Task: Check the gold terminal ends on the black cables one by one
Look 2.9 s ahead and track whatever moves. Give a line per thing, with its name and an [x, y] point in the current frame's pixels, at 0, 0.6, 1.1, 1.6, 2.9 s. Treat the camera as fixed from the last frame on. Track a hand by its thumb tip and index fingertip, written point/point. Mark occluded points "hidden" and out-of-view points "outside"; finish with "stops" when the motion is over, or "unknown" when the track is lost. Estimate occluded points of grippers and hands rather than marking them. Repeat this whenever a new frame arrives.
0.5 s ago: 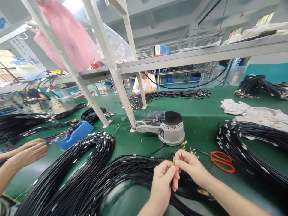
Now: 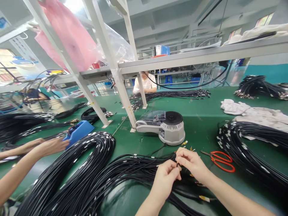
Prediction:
left hand: [181, 168]/[181, 172] [179, 166]/[179, 173] [178, 166]/[180, 171] [178, 162]/[176, 167] [178, 163]/[176, 168]
right hand: [176, 157]/[181, 165] [176, 160]/[175, 161] [178, 159]/[180, 165] [176, 155]/[174, 160] [176, 156]/[173, 158]

